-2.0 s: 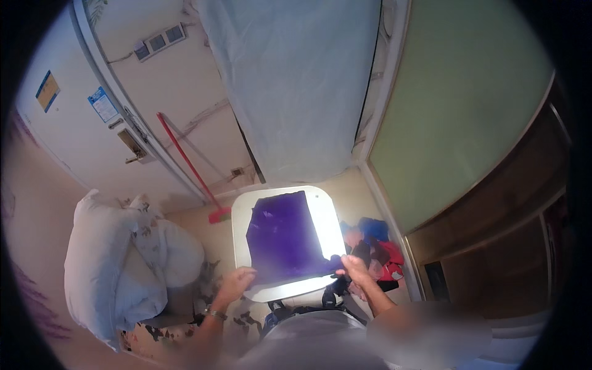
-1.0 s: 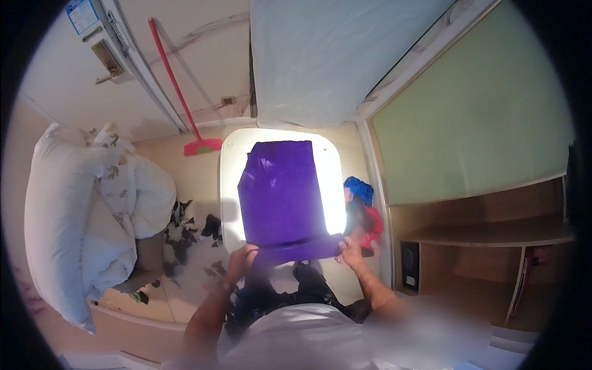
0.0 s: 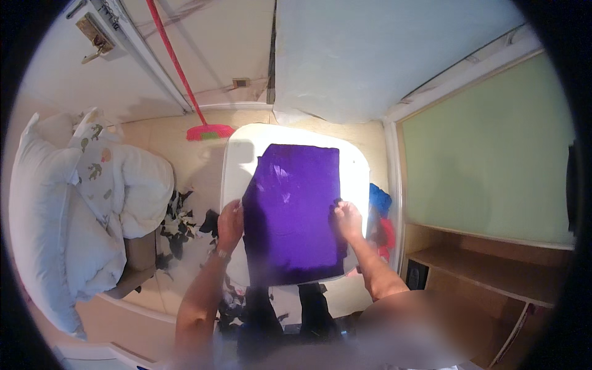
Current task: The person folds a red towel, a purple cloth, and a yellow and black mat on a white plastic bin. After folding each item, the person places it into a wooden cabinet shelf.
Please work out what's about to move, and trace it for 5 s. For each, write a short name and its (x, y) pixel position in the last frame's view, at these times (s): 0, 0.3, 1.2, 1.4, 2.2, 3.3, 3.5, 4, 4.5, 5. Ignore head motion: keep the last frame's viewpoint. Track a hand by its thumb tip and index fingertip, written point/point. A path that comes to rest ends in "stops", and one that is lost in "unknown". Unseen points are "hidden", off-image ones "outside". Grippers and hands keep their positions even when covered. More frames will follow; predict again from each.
left hand: (240, 208)/(237, 202) (255, 165)/(250, 157) (247, 150)/(244, 152) (232, 142)/(229, 142) (253, 279)/(246, 274) (250, 276)/(243, 270) (249, 277)/(242, 270) (246, 276)/(240, 270) (275, 254)/(277, 249) (246, 221)/(243, 216)
right hand: (337, 210)/(341, 206) (341, 172)/(344, 166) (337, 159)/(340, 158) (337, 157)/(340, 155) (340, 264)/(345, 262) (336, 272)/(340, 269) (336, 273)/(340, 270) (337, 271)/(344, 269) (307, 250)/(305, 248) (315, 215)/(313, 213)

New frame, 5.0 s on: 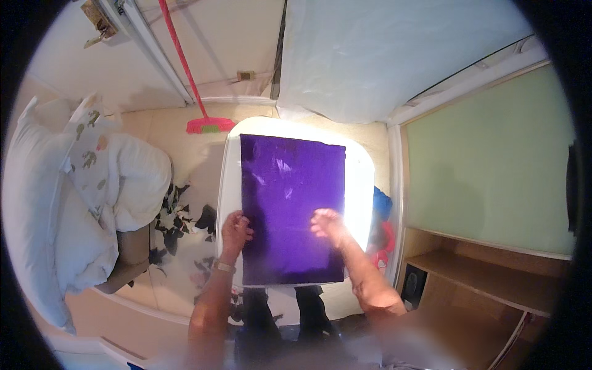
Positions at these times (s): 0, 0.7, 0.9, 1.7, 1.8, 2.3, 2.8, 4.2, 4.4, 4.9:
purple cloth: (293, 209) (293, 210) (293, 210) (297, 242) (297, 246) (292, 243) (294, 243) (292, 248) stops
left hand: (245, 218)/(242, 212) (249, 148)/(249, 137) (249, 152)/(248, 146) (240, 234)/(237, 236) (239, 252)/(238, 251) (242, 281)/(243, 278) (278, 280)/(282, 274) (244, 220)/(238, 222) (244, 221)/(240, 222) (236, 214)/(232, 214)
right hand: (317, 215)/(315, 212) (340, 157)/(340, 150) (340, 160)/(341, 155) (352, 229)/(352, 224) (353, 246)/(353, 242) (340, 278)/(339, 274) (315, 280)/(314, 273) (342, 221)/(345, 223) (342, 220)/(345, 223) (345, 218)/(347, 221)

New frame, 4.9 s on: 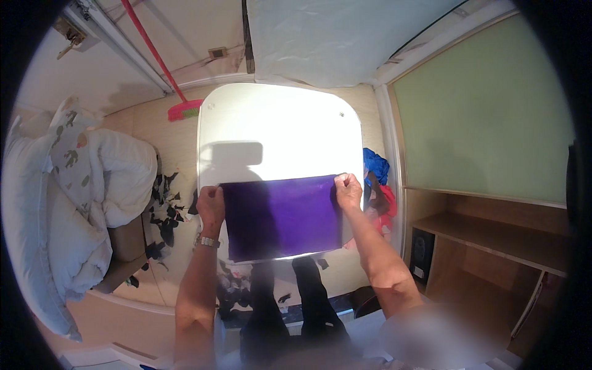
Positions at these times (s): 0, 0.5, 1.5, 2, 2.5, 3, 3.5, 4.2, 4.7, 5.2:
purple cloth: (281, 218) (282, 214) (282, 214) (281, 214) (281, 213) (282, 209) (316, 257) (468, 330) (522, 342) hidden
left hand: (219, 189)/(215, 190) (280, 218)/(282, 205) (218, 247)/(206, 237) (243, 250)/(235, 253) (241, 245)/(241, 244) (226, 232)/(229, 229) (264, 239)/(263, 237) (495, 324)/(495, 316) unknown
right hand: (336, 178)/(339, 182) (285, 214)/(284, 199) (331, 240)/(343, 228) (327, 236)/(335, 235) (331, 231)/(330, 233) (338, 219)/(336, 221) (382, 274)/(388, 264) (473, 359)/(475, 353) unknown

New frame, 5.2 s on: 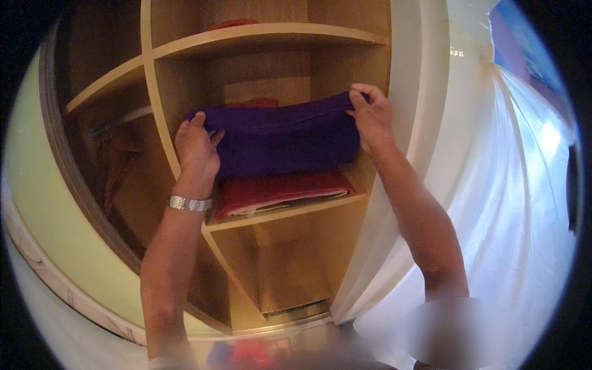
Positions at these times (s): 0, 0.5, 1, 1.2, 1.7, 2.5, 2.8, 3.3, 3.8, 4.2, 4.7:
purple cloth: (282, 137) (277, 134) (275, 151) (276, 172) (279, 180) (280, 142) (271, 137) (272, 147) (278, 181) (280, 184) (277, 173)
left hand: (202, 113)/(204, 114) (215, 115)/(214, 115) (205, 149)/(210, 149) (210, 170)/(214, 171) (216, 191)/(215, 193) (217, 127)/(220, 128) (210, 120)/(211, 119) (204, 151)/(205, 149) (215, 189)/(213, 186) (217, 209)/(211, 197) (211, 173)/(206, 159)
right hand: (352, 91)/(352, 88) (329, 97)/(330, 95) (334, 130)/(334, 129) (338, 150)/(337, 149) (341, 172)/(341, 169) (333, 112)/(333, 111) (324, 104)/(325, 102) (334, 128)/(333, 124) (339, 174)/(340, 170) (343, 187)/(343, 181) (339, 161)/(336, 156)

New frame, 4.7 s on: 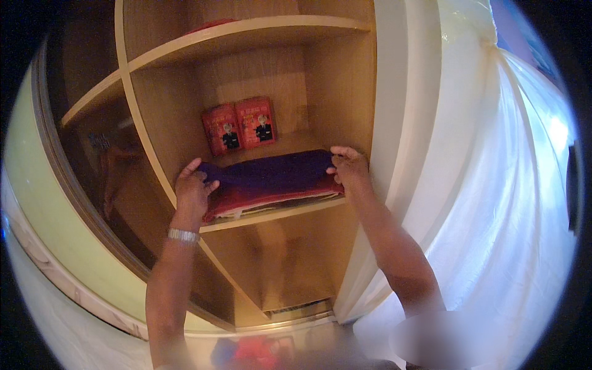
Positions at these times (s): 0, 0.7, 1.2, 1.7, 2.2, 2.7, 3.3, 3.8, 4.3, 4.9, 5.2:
purple cloth: (270, 172) (269, 176) (269, 177) (272, 178) (269, 178) (267, 185) stops
left hand: (202, 174)/(199, 160) (203, 193)/(202, 180) (198, 198)/(199, 185) (203, 200)/(204, 188) (248, 195)/(244, 181) (279, 215)/(280, 185) (282, 210)/(284, 189) (281, 212)/(284, 192) (284, 211)/(288, 188) (282, 212)/(288, 191) (280, 212)/(284, 192)
right hand: (334, 158)/(331, 152) (337, 167)/(336, 160) (336, 173)/(334, 165) (337, 182)/(337, 176) (304, 156)/(301, 147) (282, 169)/(283, 163) (239, 166)/(243, 161) (230, 157)/(238, 158) (229, 168)/(237, 163) (215, 146)/(225, 144) (242, 147)/(247, 159)

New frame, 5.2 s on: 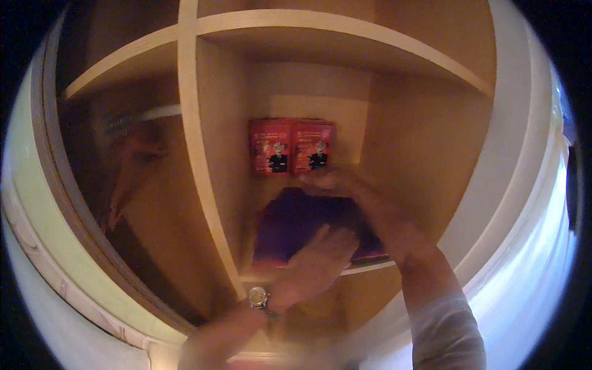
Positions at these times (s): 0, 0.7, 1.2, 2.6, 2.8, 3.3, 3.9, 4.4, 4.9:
purple cloth: (316, 222) (322, 220) (326, 221) (333, 222) (333, 223) (330, 223) (329, 224) (336, 223) (314, 225)
left hand: (348, 265)/(354, 242) (347, 266)/(355, 241) (357, 264)/(366, 241) (348, 265)/(355, 243) (348, 264)/(355, 242) (344, 265)/(352, 243) (343, 264)/(352, 243) (346, 265)/(355, 243) (385, 263)/(388, 233)
right hand: (299, 176)/(298, 189) (320, 184)/(326, 184) (283, 195)/(284, 194) (354, 194)/(364, 188) (358, 194)/(366, 186) (356, 193)/(365, 191) (355, 184)/(361, 186) (363, 196)/(370, 194) (358, 185)/(362, 183)

